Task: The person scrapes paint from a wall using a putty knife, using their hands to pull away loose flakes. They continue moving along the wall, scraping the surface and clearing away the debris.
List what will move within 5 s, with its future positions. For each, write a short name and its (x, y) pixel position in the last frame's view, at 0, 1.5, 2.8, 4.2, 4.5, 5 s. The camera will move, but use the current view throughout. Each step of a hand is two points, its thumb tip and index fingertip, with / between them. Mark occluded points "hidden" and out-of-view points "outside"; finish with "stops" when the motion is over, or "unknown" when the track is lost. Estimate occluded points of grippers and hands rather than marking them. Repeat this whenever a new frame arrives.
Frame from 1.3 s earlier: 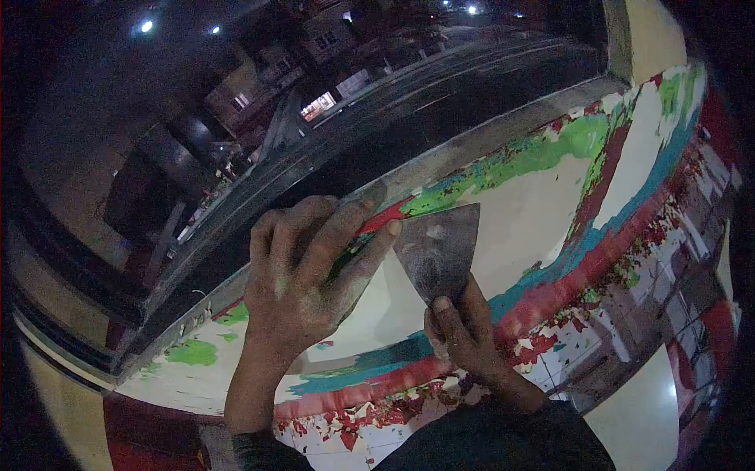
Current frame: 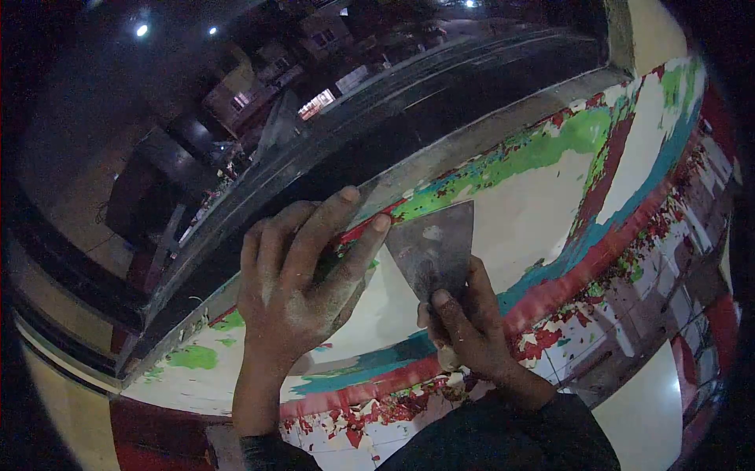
metal putty knife: (433, 250) (441, 245) (472, 283) (414, 252) (412, 248) (451, 235)
left hand: (347, 260)/(379, 223) (361, 256)/(363, 212) (362, 244)/(348, 230) (335, 264)/(322, 227) (332, 264)/(329, 239) (335, 262)/(327, 234)
right hand: (439, 290)/(440, 263) (445, 286)/(448, 259) (485, 313)/(483, 293) (435, 286)/(433, 273) (427, 286)/(432, 275) (461, 272)/(463, 262)

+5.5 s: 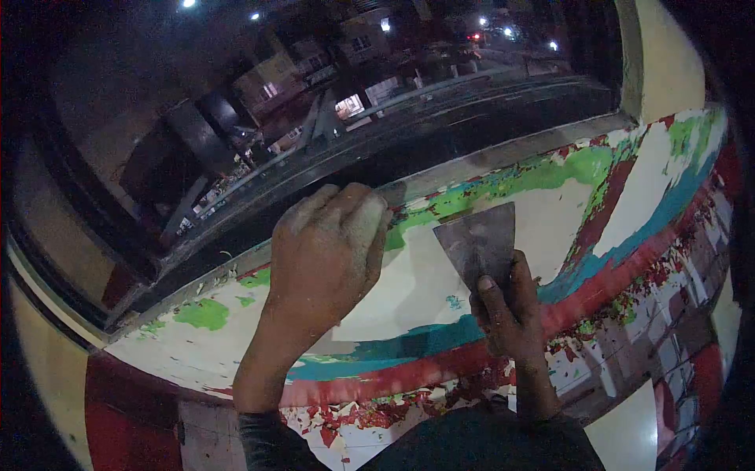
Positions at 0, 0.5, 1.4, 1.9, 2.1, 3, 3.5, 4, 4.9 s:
metal putty knife: (479, 247) (492, 249) (507, 262) (499, 270) (498, 268) (430, 246) (423, 238) (460, 242) (477, 246)
red paint flake: (390, 212) (387, 211) (381, 195) (396, 190) hidden hidden hidden hidden hidden
left hand: (380, 220)/(371, 210) (378, 212)/(370, 210) (379, 202)/(369, 201) (383, 205)/(373, 194) (365, 269)/(357, 239) (360, 242)/(365, 216) (362, 242)/(369, 216) (368, 239)/(368, 223) (364, 231)/(360, 211)
right hand: (486, 276)/(486, 267) (495, 282)/(498, 266) (511, 295)/(511, 283) (501, 303)/(504, 289) (502, 300)/(506, 284) (441, 282)/(443, 270) (426, 272)/(430, 264) (458, 273)/(465, 260) (481, 275)/(481, 268)

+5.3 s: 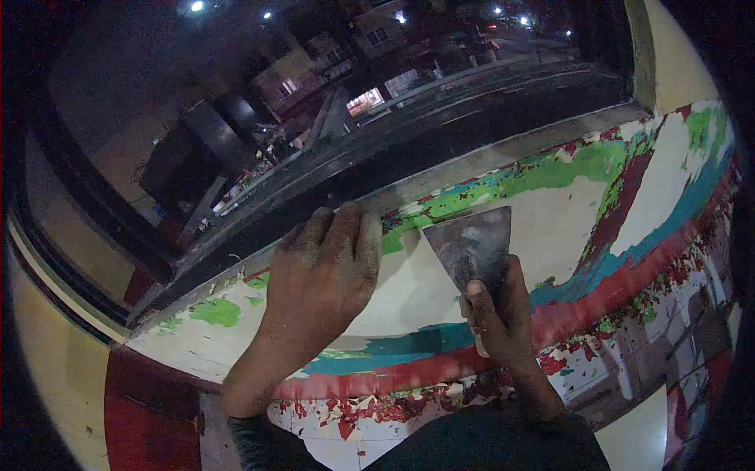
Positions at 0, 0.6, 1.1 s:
left hand: (361, 253)/(361, 217) (354, 229)/(347, 224) (356, 231)/(353, 209)

